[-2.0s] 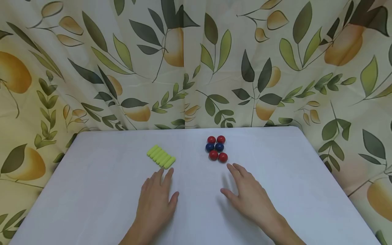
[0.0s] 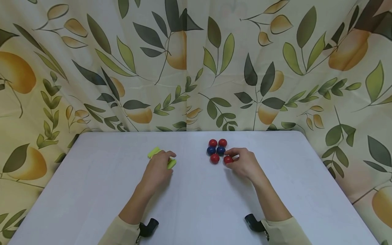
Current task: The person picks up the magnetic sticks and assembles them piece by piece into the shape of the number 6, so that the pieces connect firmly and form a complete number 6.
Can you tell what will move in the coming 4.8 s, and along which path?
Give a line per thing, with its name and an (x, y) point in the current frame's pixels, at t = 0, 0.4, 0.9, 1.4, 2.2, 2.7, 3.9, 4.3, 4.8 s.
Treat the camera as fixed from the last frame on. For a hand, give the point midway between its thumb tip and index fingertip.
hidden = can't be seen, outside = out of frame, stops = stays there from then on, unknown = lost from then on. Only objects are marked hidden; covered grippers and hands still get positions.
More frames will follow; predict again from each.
lime green magnetic stick: (171, 165) (171, 165) (172, 166) (173, 168) (179, 167) (187, 166) (198, 169) (200, 169) (202, 169)
red magnetic ball: (228, 161) (228, 161) (229, 160) (229, 160) (226, 158) (216, 164) (209, 168) (211, 168) (213, 169)
left hand: (180, 164) (180, 164) (178, 165) (179, 167) (185, 166) (194, 166) (205, 168) stops
right hand: (232, 160) (233, 159) (234, 159) (234, 159) (231, 157) (221, 163) (217, 168) stops

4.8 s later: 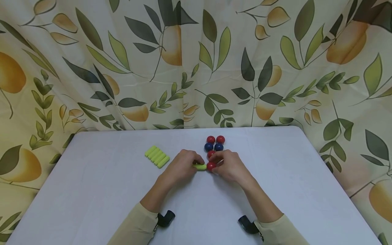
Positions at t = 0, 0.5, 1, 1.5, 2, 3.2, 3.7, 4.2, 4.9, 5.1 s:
blue magnetic ball: (209, 147) (209, 147) (209, 147) (209, 147) (209, 147) (207, 147) (204, 149) (195, 151) (186, 163) (186, 165)
left hand: (206, 166) (206, 166) (204, 166) (200, 161) (208, 150) (215, 148) (212, 149) (204, 152) (195, 164) (195, 165)

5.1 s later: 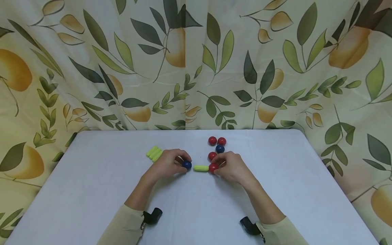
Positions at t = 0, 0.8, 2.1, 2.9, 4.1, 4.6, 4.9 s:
left hand: (196, 166) (198, 167) (197, 167) (179, 158) (175, 162) stops

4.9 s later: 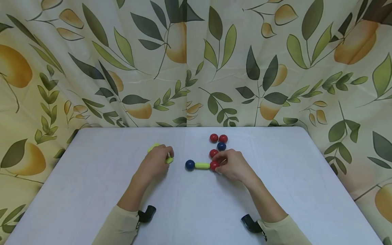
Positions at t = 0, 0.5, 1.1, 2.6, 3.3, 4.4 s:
lime green magnetic stick: (168, 161) (173, 164) (180, 178) (189, 178) stops
left hand: (177, 161) (181, 164) (189, 175) (195, 175) (195, 175) (194, 162)

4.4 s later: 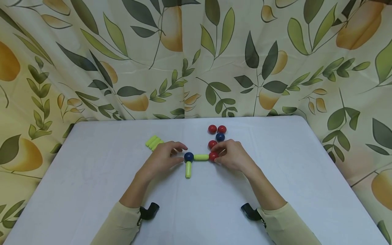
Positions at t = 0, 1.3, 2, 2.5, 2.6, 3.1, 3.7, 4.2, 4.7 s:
blue magnetic ball: (220, 137) (220, 137) (220, 137) (220, 137) (220, 137) (220, 138) (222, 142) (224, 143) (227, 154)
right hand: (219, 156) (219, 156) (222, 155) (230, 143) (231, 141) (229, 138) (229, 141) (231, 143) (232, 153)

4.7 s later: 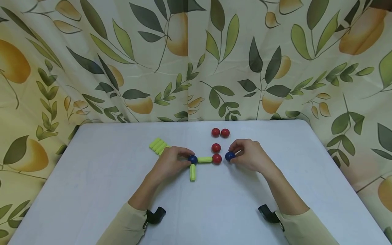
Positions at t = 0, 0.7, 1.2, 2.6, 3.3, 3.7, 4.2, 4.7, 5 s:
blue magnetic ball: (230, 157) (208, 182) (197, 186) (192, 184) stops
left hand: (199, 159) (200, 158) (200, 158) (201, 158) (200, 158) (201, 158) (200, 157) (196, 155) (185, 150)
right hand: (236, 156) (215, 182) (205, 187) (201, 184) (224, 155) stops

